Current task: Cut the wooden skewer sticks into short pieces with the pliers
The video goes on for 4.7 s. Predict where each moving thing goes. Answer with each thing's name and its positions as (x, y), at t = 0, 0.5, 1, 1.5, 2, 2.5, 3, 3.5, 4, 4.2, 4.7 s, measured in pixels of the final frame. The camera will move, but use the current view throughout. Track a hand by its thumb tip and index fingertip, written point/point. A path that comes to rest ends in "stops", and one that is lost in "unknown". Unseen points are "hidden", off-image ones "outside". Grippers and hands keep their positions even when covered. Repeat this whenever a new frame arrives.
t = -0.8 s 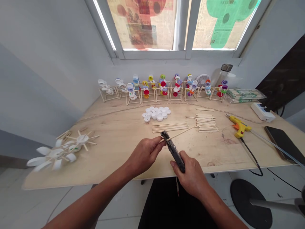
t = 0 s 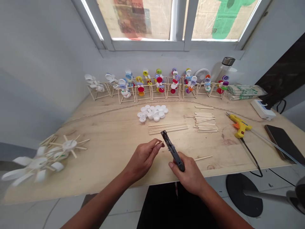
black cutting pliers: (173, 151) (199, 162) (204, 173) (203, 167) (208, 159) (213, 151) (211, 146) (198, 155) stops
wooden skewer stick: hidden hidden hidden hidden hidden hidden hidden (173, 131) (172, 135) (171, 137) (154, 132)
short wooden stick piece: (159, 144) hidden hidden hidden hidden hidden hidden hidden hidden hidden (152, 139)
left hand: (162, 146)/(164, 151) (186, 150)/(183, 155) (199, 158)/(196, 158) (199, 162)/(198, 160) (204, 126)/(206, 127) (215, 127)/(210, 121) (182, 124)/(180, 128) (162, 135)/(162, 135) (161, 138)/(162, 139) (159, 141)/(160, 142) (153, 141)/(156, 137)
right hand: (172, 164)/(176, 167) (190, 178)/(191, 179) (198, 191)/(198, 192) (197, 185)/(198, 185) (202, 172)/(200, 173) (205, 162)/(204, 164) (203, 154)/(200, 158) (189, 158)/(189, 165) (188, 159)/(187, 163) stops

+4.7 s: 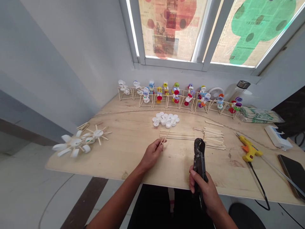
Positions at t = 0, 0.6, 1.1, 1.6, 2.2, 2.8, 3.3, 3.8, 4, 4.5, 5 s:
black cutting pliers: (200, 165) (199, 165) (199, 164) (198, 163) (198, 164) (191, 154) (194, 151) (200, 150) (202, 150) stops
wooden skewer stick: (165, 137) (161, 135) (147, 144) (152, 143) (155, 142) (178, 160) (184, 158) (186, 157) (187, 157) (191, 152) (191, 149)
short wooden stick piece: (162, 143) (159, 149) (157, 154) hidden hidden (174, 186) (175, 183) (177, 178) (178, 177) (180, 170) hidden
left hand: (163, 145)/(166, 142) (162, 150)/(164, 147) (158, 154)/(160, 153) (161, 156)/(162, 156) (163, 157)/(164, 157) (179, 184)/(179, 190) (179, 182)/(182, 185) (180, 178)/(183, 180) (181, 178)/(184, 178) (183, 176)/(181, 177) (186, 165)/(183, 166)
right hand: (192, 170)/(189, 173) (191, 170)/(190, 173) (190, 170)/(189, 174) (190, 170)/(189, 174) (190, 171)/(189, 174) (181, 167)/(182, 161) (181, 164)/(184, 159) (185, 160)/(188, 157) stops

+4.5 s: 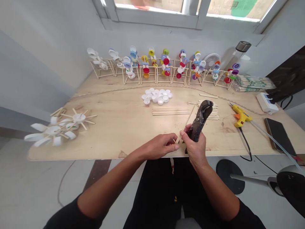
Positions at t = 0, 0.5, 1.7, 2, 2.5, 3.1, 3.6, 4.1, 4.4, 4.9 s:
black cutting pliers: (200, 122) (199, 122) (178, 134) (178, 133) (178, 131) (177, 130) (175, 129) (175, 127) stops
wooden skewer stick: (186, 124) (186, 122) (171, 107) (177, 113) (178, 114) (177, 115) (175, 113) (176, 110) stops
left hand: (179, 147)/(177, 148) (181, 137)/(179, 139) (155, 121)/(154, 127) (162, 121)/(161, 126) (164, 121)/(163, 125) (164, 120)/(161, 125) (162, 118)/(160, 124) (162, 116)/(160, 121) (163, 115)/(161, 119) (162, 117)/(162, 119)
right hand: (182, 132)/(186, 128) (181, 133)/(185, 128) (172, 145)/(172, 138) (172, 144)/(172, 138) (171, 142)/(171, 137) (171, 141)/(171, 139) (169, 139)/(171, 142) (168, 136)/(171, 141) stops

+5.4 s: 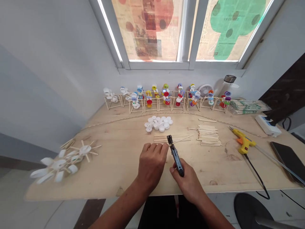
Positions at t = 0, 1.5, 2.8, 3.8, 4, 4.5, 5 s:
black cutting pliers: (176, 156) (176, 164) (175, 164) (174, 158) (174, 156) (175, 157) (175, 163)
wooden skewer stick: (179, 141) (184, 147) (182, 147) (178, 141) (178, 140) (180, 142) (182, 146)
left hand: (164, 150)/(166, 150) (164, 157)/(170, 152) (162, 157)/(168, 153) (161, 150)/(166, 147) (161, 148)/(166, 145) (162, 152)/(167, 147) (163, 156)/(167, 153)
right hand: (172, 169)/(174, 171) (174, 179)/(175, 176) (173, 174)/(174, 173) (171, 167)/(174, 171) (171, 165)/(173, 169) (172, 170)/(173, 169) (173, 175)/(176, 176)

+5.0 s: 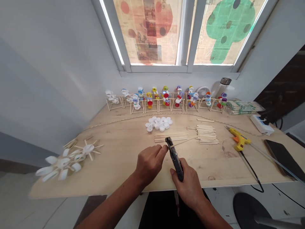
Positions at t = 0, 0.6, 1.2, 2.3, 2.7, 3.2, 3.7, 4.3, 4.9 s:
black cutting pliers: (175, 159) (174, 160) (173, 156) (172, 155) (172, 152) (173, 155) (172, 153) (170, 150) (171, 158)
wooden skewer stick: (181, 142) (180, 143) (178, 140) (177, 139) (178, 137) (178, 138) (175, 136) (175, 136) (181, 131)
left hand: (164, 152)/(167, 149) (165, 151)/(167, 154) (164, 148)/(164, 152) (164, 147)/(165, 148) (164, 146)/(166, 145) (165, 145)/(164, 151) (164, 143)/(164, 147) (164, 144)/(163, 148) (176, 131)/(175, 134)
right hand: (174, 170)/(176, 171) (174, 170)/(175, 168) (172, 165)/(174, 167) (171, 164)/(175, 167) (171, 162)/(174, 165) (172, 165)/(175, 167) (171, 162)/(173, 164) (171, 160)/(173, 162) (171, 165)/(173, 167)

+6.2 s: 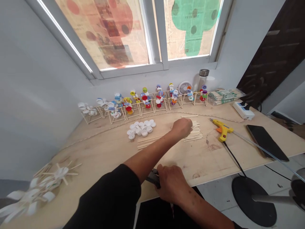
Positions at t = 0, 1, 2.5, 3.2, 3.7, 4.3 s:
black cutting pliers: (153, 178) (148, 172) (180, 153) stops
wooden skewer stick: hidden hidden (159, 148) (155, 148) (118, 154) (127, 165)
left hand: (190, 130)/(188, 131) (162, 126)/(159, 132) (147, 156)/(149, 156) (146, 158)/(144, 160) (129, 168)/(132, 161) (137, 179)/(139, 178)
right hand: (159, 185)/(159, 175) (158, 182)/(160, 175) (176, 167)/(180, 169) stops

